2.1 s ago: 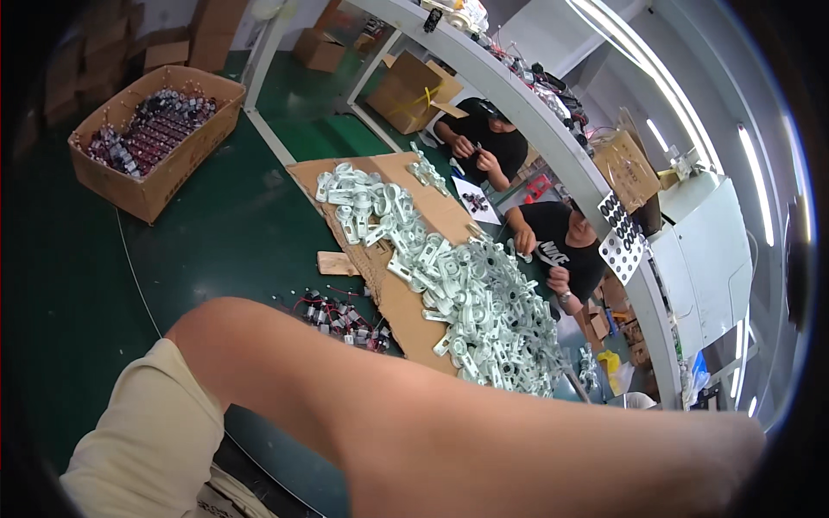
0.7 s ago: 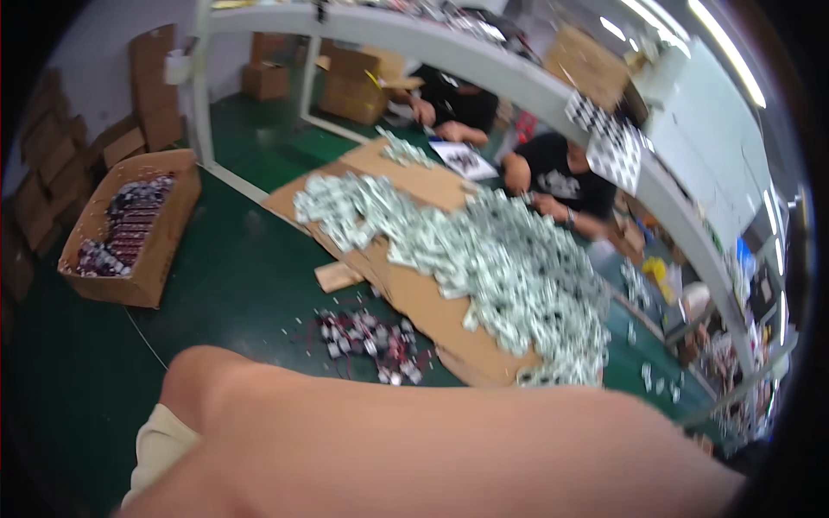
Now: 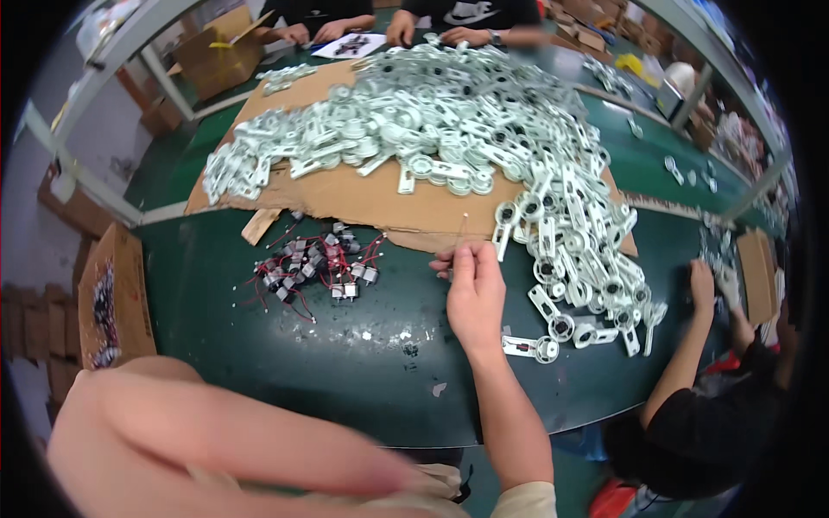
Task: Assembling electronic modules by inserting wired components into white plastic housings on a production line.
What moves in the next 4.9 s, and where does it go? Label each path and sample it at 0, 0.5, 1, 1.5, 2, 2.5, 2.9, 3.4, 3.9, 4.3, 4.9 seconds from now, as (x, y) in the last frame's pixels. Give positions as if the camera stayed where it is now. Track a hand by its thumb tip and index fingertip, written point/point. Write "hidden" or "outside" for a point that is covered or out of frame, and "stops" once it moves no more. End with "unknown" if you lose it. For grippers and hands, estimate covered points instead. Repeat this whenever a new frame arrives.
white plastic housing: (435, 170) (454, 178) (433, 180) (344, 256) (371, 268) (372, 270) (368, 271) (358, 272) (369, 273) (372, 274) (348, 265)
small motor with red wires: (447, 267) (451, 259) (461, 260) (429, 277) (415, 308) (412, 313) (410, 312) (399, 307) (414, 313) (419, 309) (412, 311)
left hand: (313, 511)/(327, 462) (434, 182)/(437, 172) (427, 205)/(409, 174) (352, 272)/(367, 257) (365, 287)/(387, 275) (368, 296)/(373, 272) (371, 306)/(370, 275) (367, 305)/(365, 279) (375, 307)/(374, 274) (382, 307)/(384, 281) (351, 278)/(353, 264)
right hand: (462, 247)/(454, 254) (459, 248)/(457, 248) (463, 250)/(466, 236) (422, 258)/(421, 262) (393, 297)/(399, 293) (389, 303)/(394, 297) (387, 303)/(391, 293) (385, 297)/(389, 290) (388, 300)/(391, 294) (392, 300)/(396, 295) (402, 315)/(399, 293)

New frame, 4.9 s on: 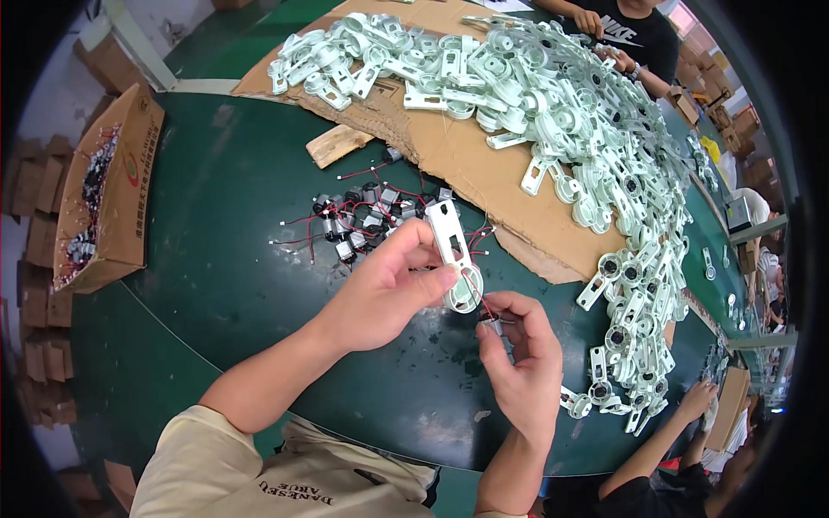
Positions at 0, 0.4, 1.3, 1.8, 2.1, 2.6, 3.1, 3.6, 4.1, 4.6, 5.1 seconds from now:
white plastic housing: (453, 255) (455, 256) (486, 277) (482, 275) (489, 277) (485, 270) (481, 266) (481, 277) (482, 273) (456, 270) (597, 315)
small motor with red wires: (496, 332) (499, 333) (488, 310) (473, 297) (474, 302) (473, 300) (475, 297) (475, 304) (474, 302) (454, 301) (519, 319)
left hand: (450, 272)/(454, 253) (451, 280)/(458, 256) (467, 302)/(477, 288) (468, 311)/(488, 271) (467, 312)/(484, 284) (472, 307)/(489, 285) (469, 310)/(480, 277) (467, 315)/(481, 283) (464, 311)/(477, 279) (460, 318)/(456, 293) (438, 303)/(459, 281)
right hand: (482, 330)/(490, 305) (470, 339)/(485, 314) (474, 324)/(496, 303) (490, 318)/(508, 293) (488, 317)/(498, 294) (485, 316)/(494, 299) (495, 303)/(498, 288) (485, 305)/(494, 290) (482, 311)/(492, 285) (461, 308)/(474, 291) (622, 312)/(653, 304)

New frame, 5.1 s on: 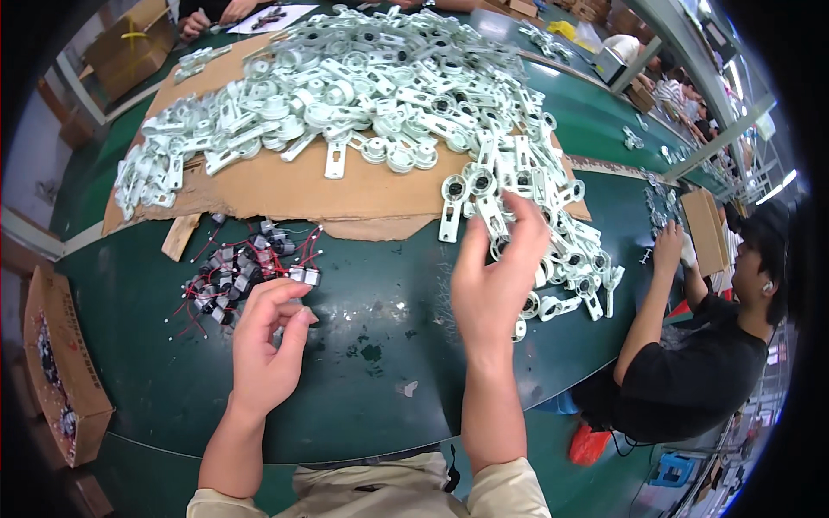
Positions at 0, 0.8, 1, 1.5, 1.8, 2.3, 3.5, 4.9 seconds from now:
small motor with red wires: (388, 288) (489, 258) stops
white plastic housing: (232, 154) (232, 154) (232, 154) (232, 154) (232, 154) (244, 166) (316, 275) (315, 282)
small motor with red wires: (308, 276) (318, 286) (320, 288) (359, 266) (367, 276) (376, 279) (375, 307) (363, 313)
left hand: (301, 317)/(303, 289) (305, 303)/(302, 275) (317, 306)/(314, 273) (313, 292)/(306, 276) (236, 173)/(231, 168) (229, 171)/(226, 155) (326, 312)/(337, 276) (326, 313)/(325, 282)
right hand: (481, 224)/(510, 196) (331, 300)/(329, 274) (333, 297)/(334, 278) (365, 263)/(363, 245) (366, 252)/(367, 254) (370, 243)/(362, 255) (353, 285)/(360, 288) (345, 300)/(349, 297)

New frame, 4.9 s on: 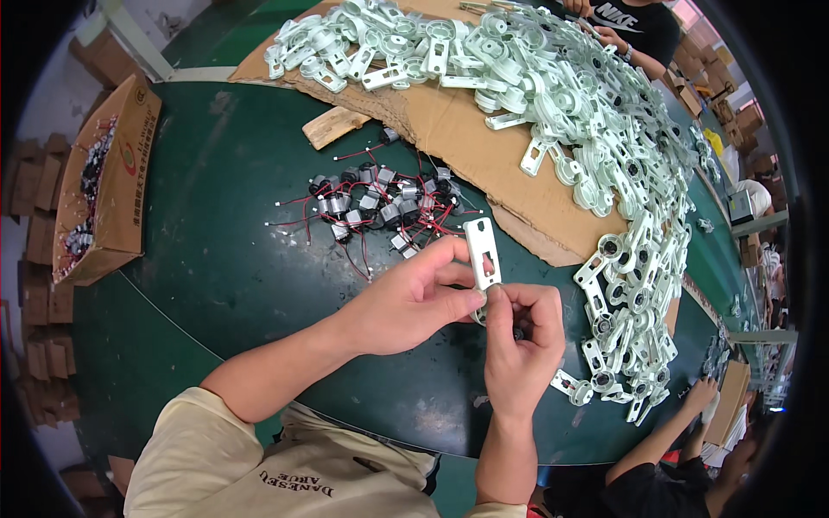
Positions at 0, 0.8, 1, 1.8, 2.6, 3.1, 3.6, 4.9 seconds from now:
white plastic housing: (483, 265) (457, 226) (483, 246) (500, 255) (474, 253) (498, 250) (501, 262) (634, 276)
small motor with red wires: (521, 324) (500, 300) (498, 298) (489, 288) (472, 283) (489, 282) (490, 290) hidden
left hand: (475, 300)/(488, 270) (453, 252)/(457, 230) (470, 272)/(470, 231) (470, 282)/(480, 261) (470, 297)/(490, 258) (476, 295)/(492, 259) (475, 302)/(491, 269) (427, 238)/(434, 218)
right hand: (492, 296)/(499, 296) (480, 309)/(497, 287) (478, 312)/(499, 287) (477, 305)/(500, 285) (490, 296)/(496, 273) (509, 284)/(511, 269) (498, 287)/(503, 272) (618, 298)/(647, 285)

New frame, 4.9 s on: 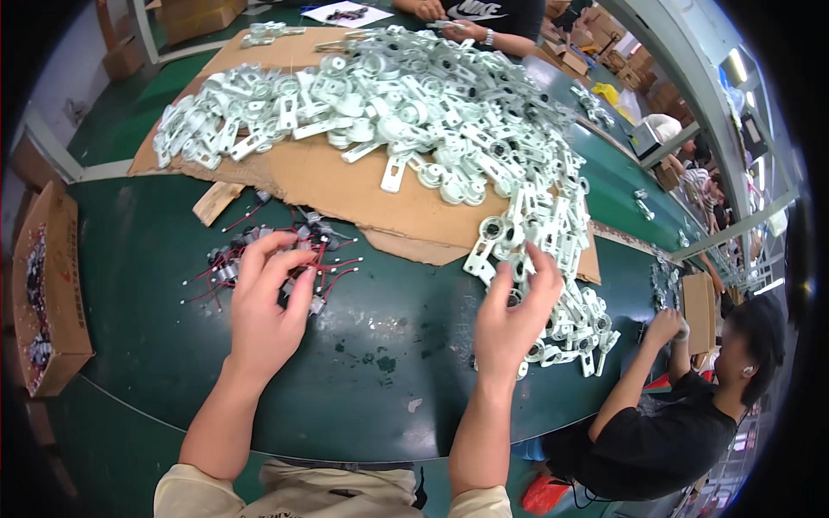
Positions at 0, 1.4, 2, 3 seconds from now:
small motor with red wires: hidden (408, 289) (403, 302) (396, 327)
white plastic housing: hidden hidden (215, 146) (347, 276)
white plastic housing: hidden hidden (251, 145) (289, 213)
left hand: (308, 276)/(307, 257) (295, 274)/(298, 258) (236, 169)/(225, 155) (339, 297)/(347, 276)
right hand: (507, 269)/(531, 247) (435, 270)/(424, 285) (399, 269)/(388, 281) (358, 308)/(363, 301)

